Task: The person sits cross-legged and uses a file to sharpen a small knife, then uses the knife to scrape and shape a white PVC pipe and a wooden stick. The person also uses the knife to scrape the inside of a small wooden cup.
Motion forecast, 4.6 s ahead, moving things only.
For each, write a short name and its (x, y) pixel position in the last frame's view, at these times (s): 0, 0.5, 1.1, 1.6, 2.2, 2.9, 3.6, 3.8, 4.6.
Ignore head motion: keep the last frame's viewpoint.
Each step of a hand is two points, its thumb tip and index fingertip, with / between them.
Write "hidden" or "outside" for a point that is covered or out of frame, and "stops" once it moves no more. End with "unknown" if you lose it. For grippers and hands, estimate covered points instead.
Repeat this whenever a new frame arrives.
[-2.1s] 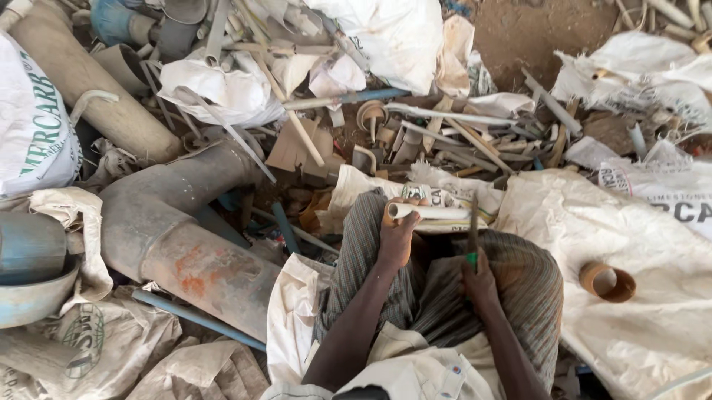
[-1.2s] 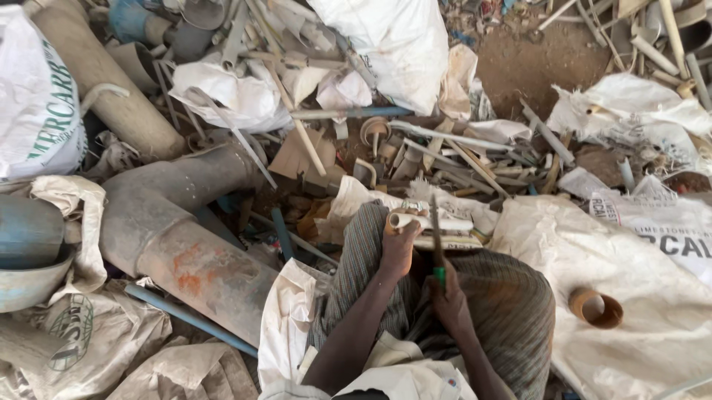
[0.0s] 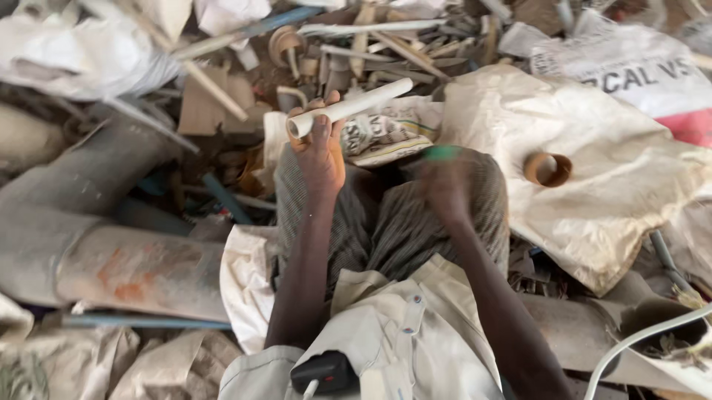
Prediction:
green-handled knife: (441, 153) (422, 172) (407, 181) (421, 184) (411, 198) (415, 202) (391, 190) (393, 210) (381, 209)
white PVC pipe: (350, 107) (386, 120) (386, 123) (314, 101) (295, 112) (366, 108) (319, 124) (340, 121) (334, 127)
left hand: (325, 123)/(315, 112) (384, 127)/(377, 107) (410, 140)/(410, 120) (348, 117)/(352, 90) (353, 157)/(372, 148) (369, 140)/(355, 106) (352, 122)/(357, 128) (348, 122)/(358, 122) (348, 125)/(352, 126)
right hand: (428, 169)/(431, 159) (416, 187)/(426, 167) (405, 196)/(411, 173) (419, 209)/(422, 179) (424, 216)/(417, 185) (418, 224)/(416, 193) (403, 208)/(394, 182) (395, 225)/(386, 198) (383, 218)/(378, 195)

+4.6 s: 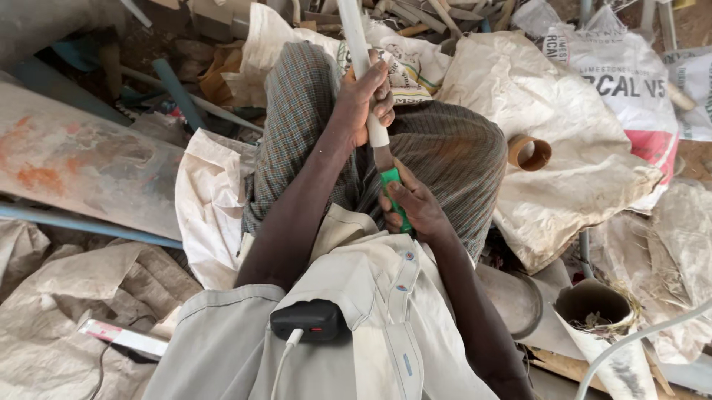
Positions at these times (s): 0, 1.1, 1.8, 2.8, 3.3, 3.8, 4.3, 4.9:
green-handled knife: (387, 171) (389, 176) (403, 158) (393, 167) (397, 174) (394, 175) (403, 163) (419, 164)
white PVC pipe: (362, 61) (314, 45) (357, 57) (363, 62) (360, 63) (360, 67) (359, 65) (369, 65)
left hand: (380, 65)/(380, 67) (284, 18)/(305, 21) (364, 40)/(365, 42) (349, 47)/(373, 40) (340, 49)/(362, 57) (330, 44)/(364, 58) (350, 40)/(366, 45) (354, 33)/(370, 45)
right hand: (392, 182)/(384, 154) (395, 202)/(399, 172) (404, 180)/(411, 149) (405, 184)/(401, 161) (400, 193)/(398, 165) (394, 194)/(393, 167) (406, 175)/(413, 148) (420, 178)/(428, 150)

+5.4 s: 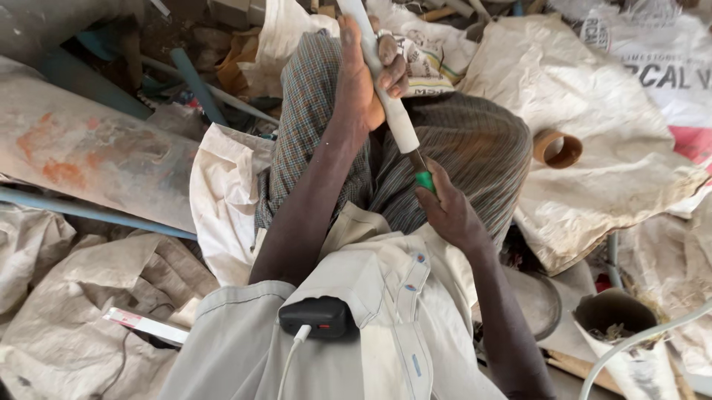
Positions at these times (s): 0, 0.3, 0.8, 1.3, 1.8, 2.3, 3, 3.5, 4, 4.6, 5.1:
green-handled knife: (421, 171) (432, 190) (428, 163) (440, 161) (438, 162) (436, 167) (430, 200) (420, 203) (451, 189) (431, 213) (447, 212)
white PVC pipe: (376, 64) (289, 36) (15, 104) (8, 109) outside (18, 171) (247, 84) (289, 72) (332, 83) (361, 91) (350, 81)
left hand: (338, 24)/(376, 33) outside (63, 96)/(30, 89) (95, 97)/(79, 92) (110, 75)/(91, 64) (98, 130)/(77, 120) (265, 68)/(247, 55) (294, 65)/(296, 51) (335, 68)/(344, 65) (380, 99)/(384, 97) (368, 102)/(363, 102)
right hand: (415, 189)/(421, 159) (423, 206)/(433, 182) (428, 190)/(438, 162) (435, 187)/(450, 158) (435, 189)/(446, 161) (433, 189)/(440, 162) (431, 232)/(432, 194) (424, 237)/(431, 200) (458, 221)/(469, 183) (447, 238)/(428, 215) (470, 241)/(454, 207)

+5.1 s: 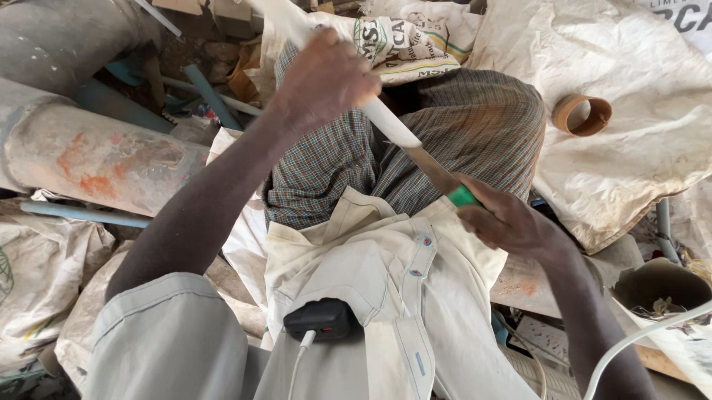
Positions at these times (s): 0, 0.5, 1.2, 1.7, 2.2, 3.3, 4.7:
green-handled knife: (449, 187) (492, 169) (490, 157) (487, 168) (488, 188) (472, 141) (487, 50)
white PVC pipe: (336, 69) (111, 81) (74, 133) (106, 172) hidden hidden hidden
left hand: (358, 87)/(352, 88) (74, 73)/(33, 72) (124, 135)/(96, 118) (40, 163)/(78, 153) outside (412, 81)/(405, 65) (418, 49)/(414, 27)
right hand: (474, 214)/(458, 182) (489, 196)/(487, 192) (491, 186)/(485, 172) (487, 191)/(478, 180) (494, 206)/(480, 187) (469, 160)/(466, 151) (488, 59)/(490, 62)

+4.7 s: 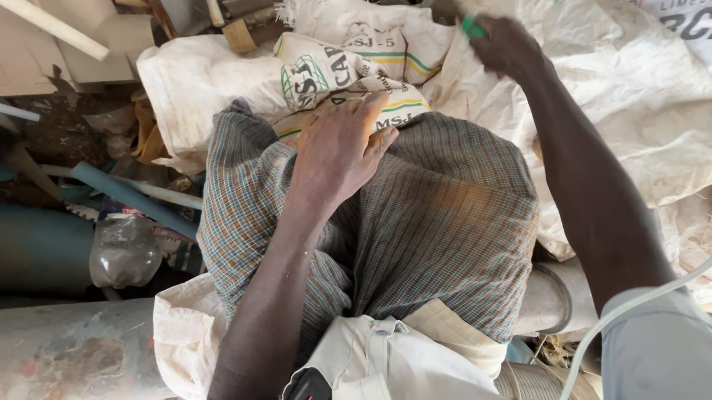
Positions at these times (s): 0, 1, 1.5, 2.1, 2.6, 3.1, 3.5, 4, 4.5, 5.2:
green-handled knife: (471, 24) (518, 108) (474, 59) (428, 7) (537, 83) (455, 215) (451, 232) (479, 211) (400, 270) (422, 282)
thin cream-colored pipe: hidden hidden hidden hidden (451, 50) (433, 146) (434, 189) (428, 246) (400, 253) (398, 272)
left hand: (401, 129)/(388, 87) (405, 143)/(397, 104) (413, 143)/(402, 109) (409, 126)/(399, 89) (423, 130)/(403, 92) (426, 160)/(433, 134) (408, 236)/(400, 188) (399, 291)/(385, 243) (374, 296)/(351, 254) (372, 305)/(352, 270)
right hand: (473, 42)/(474, 41) (496, 129)/(502, 128) outside (434, 18)/outside (501, 125)/(495, 126) (430, 247)/(428, 233) (441, 274)/(441, 235) (464, 250)/(474, 221) (458, 256)/(462, 263) (461, 279)/(457, 270)

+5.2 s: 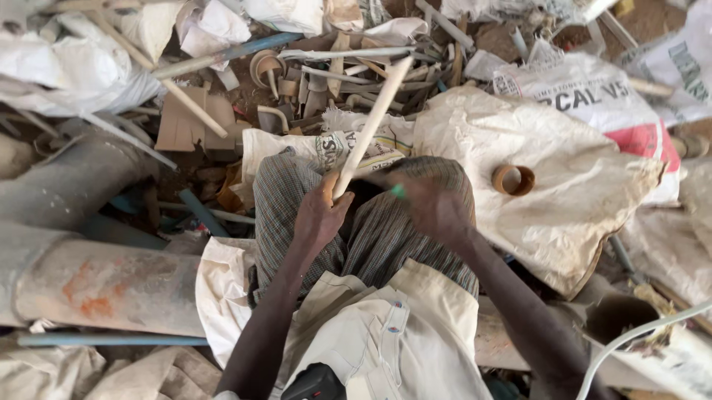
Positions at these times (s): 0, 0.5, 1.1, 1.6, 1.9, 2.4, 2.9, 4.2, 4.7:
green-handled knife: (389, 187) (462, 138) (411, 174) (460, 157) (438, 173) (420, 173) (379, 190) (424, 149) (378, 184)
thin cream-colored pipe: (363, 144) (369, 154) (363, 153) (365, 159) (365, 156) (358, 153) (348, 151) stops
left hand: (354, 193)/(342, 168) (355, 188)/(343, 169) (348, 187)/(339, 168) (349, 186)/(339, 170) (351, 186)/(340, 170) (348, 181)/(337, 165) (336, 181)/(328, 165) (341, 178)/(347, 169) (348, 183)/(355, 185)
right hand: (416, 187)/(409, 172) (446, 166)/(451, 140) (428, 182)/(427, 158) (440, 174)/(449, 151) (428, 178)/(427, 156) (424, 178)/(414, 169) (403, 201)/(399, 184) (416, 165)/(420, 144) (405, 171)/(395, 164)

